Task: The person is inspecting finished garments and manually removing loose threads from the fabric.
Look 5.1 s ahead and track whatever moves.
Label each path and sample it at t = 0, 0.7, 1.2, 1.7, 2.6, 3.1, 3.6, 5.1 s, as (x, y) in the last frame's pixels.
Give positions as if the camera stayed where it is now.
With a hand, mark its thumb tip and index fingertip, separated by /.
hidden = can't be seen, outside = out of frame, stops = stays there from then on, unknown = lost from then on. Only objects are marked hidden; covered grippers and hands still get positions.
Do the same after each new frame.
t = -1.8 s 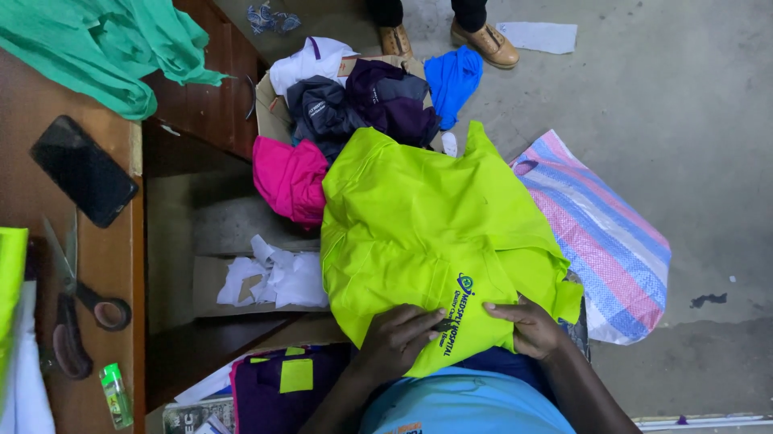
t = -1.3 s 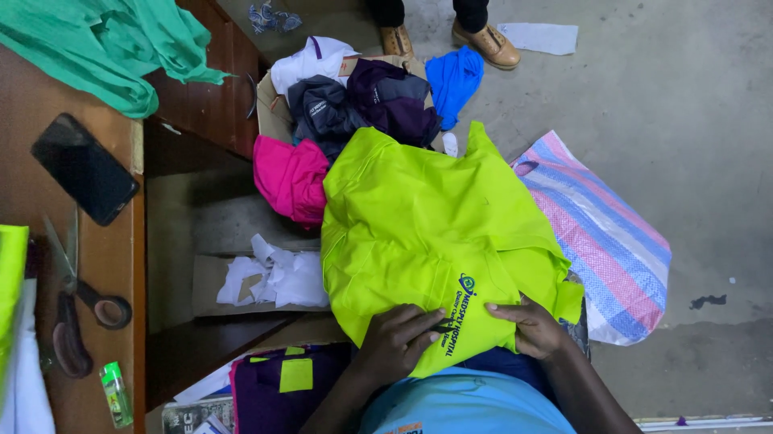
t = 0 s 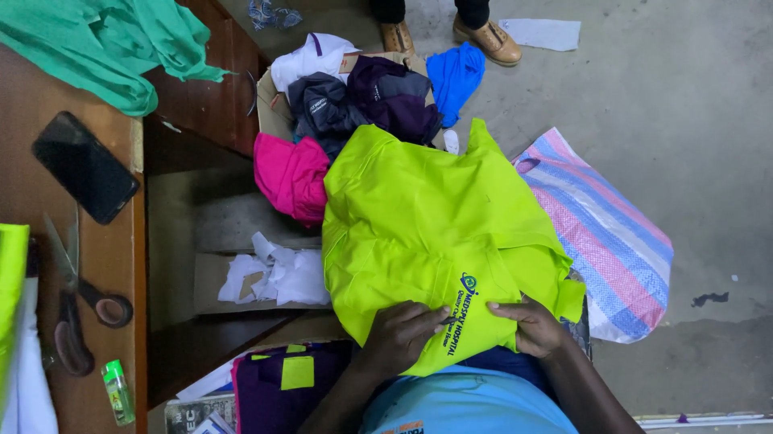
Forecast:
lime green shirt with hospital logo: (436, 258) (436, 255) (440, 256) (444, 270) (442, 262) (410, 269) (420, 263) (424, 256)
purple thread snips: (440, 319) (450, 360) (410, 250) (367, 252) (63, 357) (64, 383) (64, 408) (64, 408)
green lighter: (118, 392) (118, 392) (118, 392) (118, 392) (102, 388) (92, 386) (262, 322) hidden
left hand: (440, 323)/(449, 309) (460, 361)/(482, 358) (426, 258)/(428, 232) (368, 261)/(370, 256) (62, 357)/(17, 361) (40, 401)/(34, 395) (254, 349)/(261, 324) (416, 303)/(416, 332)
right hand: (490, 309)/(472, 287) (486, 317)/(491, 279) (480, 321)/(471, 288) (487, 325)/(480, 291) (535, 269)/(533, 236) (470, 314)/(461, 264) (466, 305)/(461, 265) (488, 286)/(465, 260)

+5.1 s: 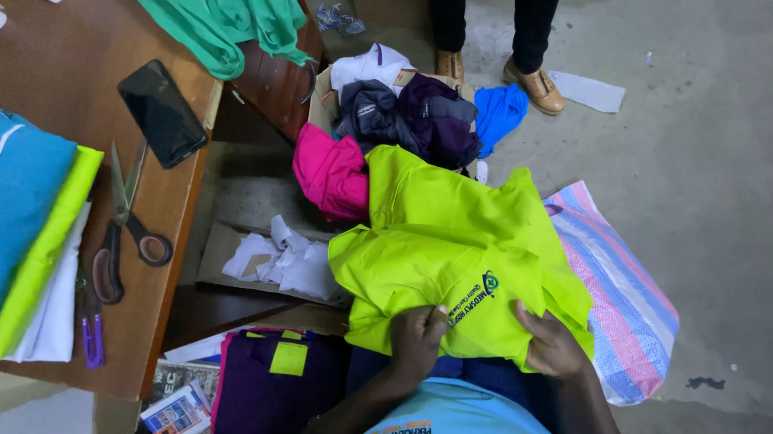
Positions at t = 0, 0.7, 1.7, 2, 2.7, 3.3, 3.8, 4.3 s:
purple thread snips: (93, 332) (93, 332) (93, 332) (93, 332) (93, 332) (93, 332) (86, 323) (190, 292)
green lighter: hidden hidden hidden hidden (456, 368) (117, 305) (117, 322) (117, 322)
left hand: (442, 307)/(436, 335) (446, 301)/(440, 331) (451, 288)/(442, 319) (458, 288)/(448, 318) (466, 376)/(470, 368) (116, 301)/(100, 297) (134, 368)/(119, 352) (222, 284)/(223, 270)
right hand: (516, 306)/(494, 278) (510, 336)/(502, 318) (507, 338)/(492, 320) (511, 345)/(496, 329) (522, 304)/(492, 288) (505, 312)/(513, 272) (491, 325)/(499, 282) (494, 326)/(494, 291)

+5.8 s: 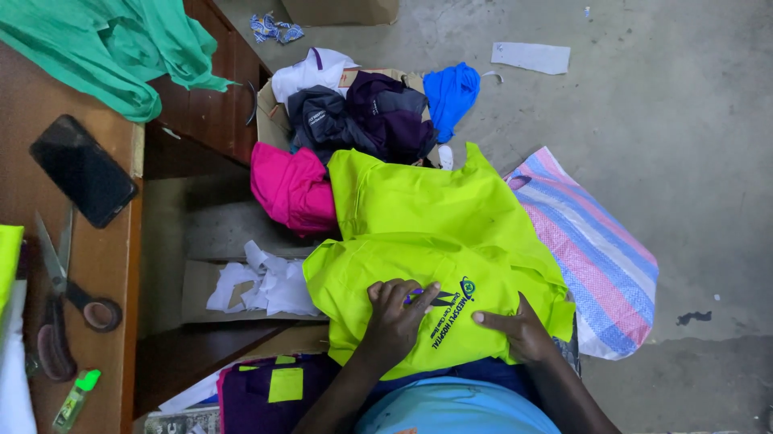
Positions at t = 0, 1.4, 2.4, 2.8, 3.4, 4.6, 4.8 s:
purple thread snips: (426, 297) (433, 297) (426, 298) (427, 310) (423, 314) stops
left hand: (426, 306)/(437, 287) (437, 308)/(445, 289) (429, 301)/(439, 288) (431, 321)/(438, 299) (436, 325)/(440, 304) stops

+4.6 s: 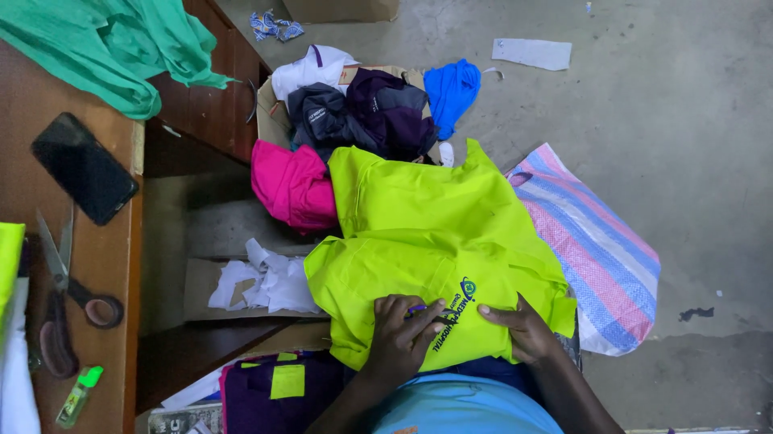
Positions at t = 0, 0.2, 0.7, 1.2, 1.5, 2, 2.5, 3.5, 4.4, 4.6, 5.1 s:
lime green shirt with hospital logo: (432, 262) (431, 260) (432, 259) (436, 265) (444, 275) (433, 290) (447, 280) (437, 265) (415, 249) (454, 228) (454, 228)
purple thread snips: (429, 313) (427, 313) (437, 314) (431, 314) (429, 304) (438, 278) (395, 346) (338, 241) (226, 160) (204, 198) (315, 319)
pink garment with hospital logo: (292, 186) (292, 186) (292, 186) (292, 186) (292, 186) (292, 186) (292, 186) (292, 186) (274, 180) (265, 197) (323, 245)
left hand: (440, 324)/(444, 301) (440, 323)/(444, 301) (449, 323)/(451, 304) (444, 317)/(448, 302) (429, 304)/(434, 315) (442, 288)/(449, 267) (423, 368)/(448, 369) (346, 231)/(354, 239) (228, 160)/(232, 156) (223, 170)/(228, 182) (340, 285)/(341, 283)
right hand: (478, 311)/(462, 283) (479, 310)/(463, 283) (477, 312)/(459, 287) (480, 312)/(463, 287) (481, 317)/(463, 287) (481, 332)/(467, 297) (502, 318)/(486, 283) (552, 260)/(569, 243) (447, 278)/(440, 258) (444, 279)/(430, 271) (401, 242)/(392, 239)

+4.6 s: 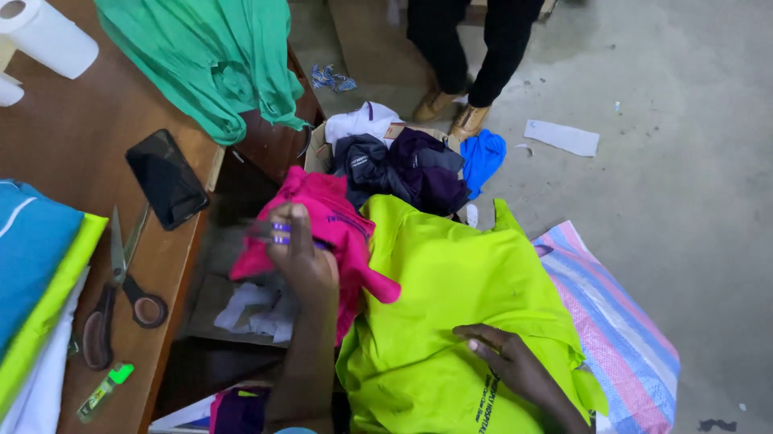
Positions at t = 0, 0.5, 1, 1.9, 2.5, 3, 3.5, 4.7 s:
purple thread snips: (275, 233) (351, 362) outside (442, 408) (474, 426) (472, 382) (448, 354) (489, 364)
pink garment with hospital logo: (329, 241) (366, 292) (407, 323) (433, 321) (456, 328) (440, 317) (434, 321) (449, 322)
left hand: (296, 212)/(298, 222) (380, 333)/(380, 331) (408, 403)/(415, 402) (442, 420)/(468, 390) outside/(502, 417) (494, 395)/(484, 333) (478, 355)/(460, 359) (483, 376)/(501, 351)
right hand: (471, 343)/(456, 332) (435, 300)/(426, 296) (509, 267)/(505, 251) (539, 318)/(533, 334) (577, 329)/(540, 316) (524, 384)/(511, 355) (529, 377)/(513, 360) (535, 367)/(522, 355)

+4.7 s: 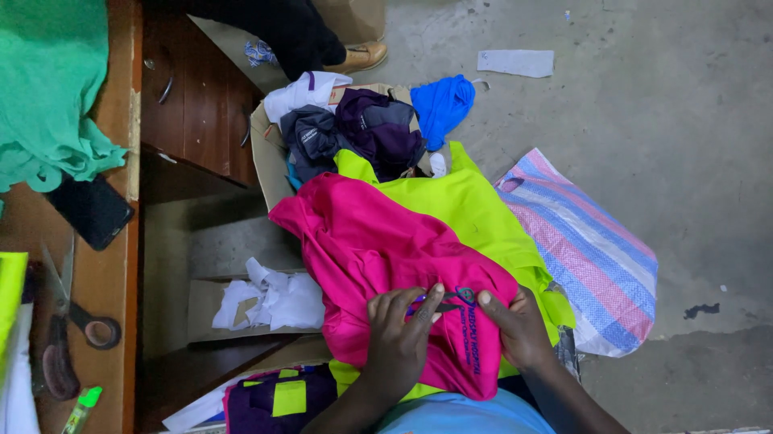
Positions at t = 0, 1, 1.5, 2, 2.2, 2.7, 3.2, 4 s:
purple thread snips: (432, 303) (433, 299) (429, 304) (425, 313) (430, 319) (432, 319) (436, 319) (438, 315)
left hand: (430, 315)/(440, 288) (434, 307)/(436, 285) (428, 311)/(433, 292) (430, 325)/(430, 297) (437, 332)/(436, 302) stops
right hand: (479, 295)/(468, 287) (472, 304)/(460, 294) (469, 306)/(459, 298) (470, 303)/(462, 297) (471, 302)/(463, 298) stops

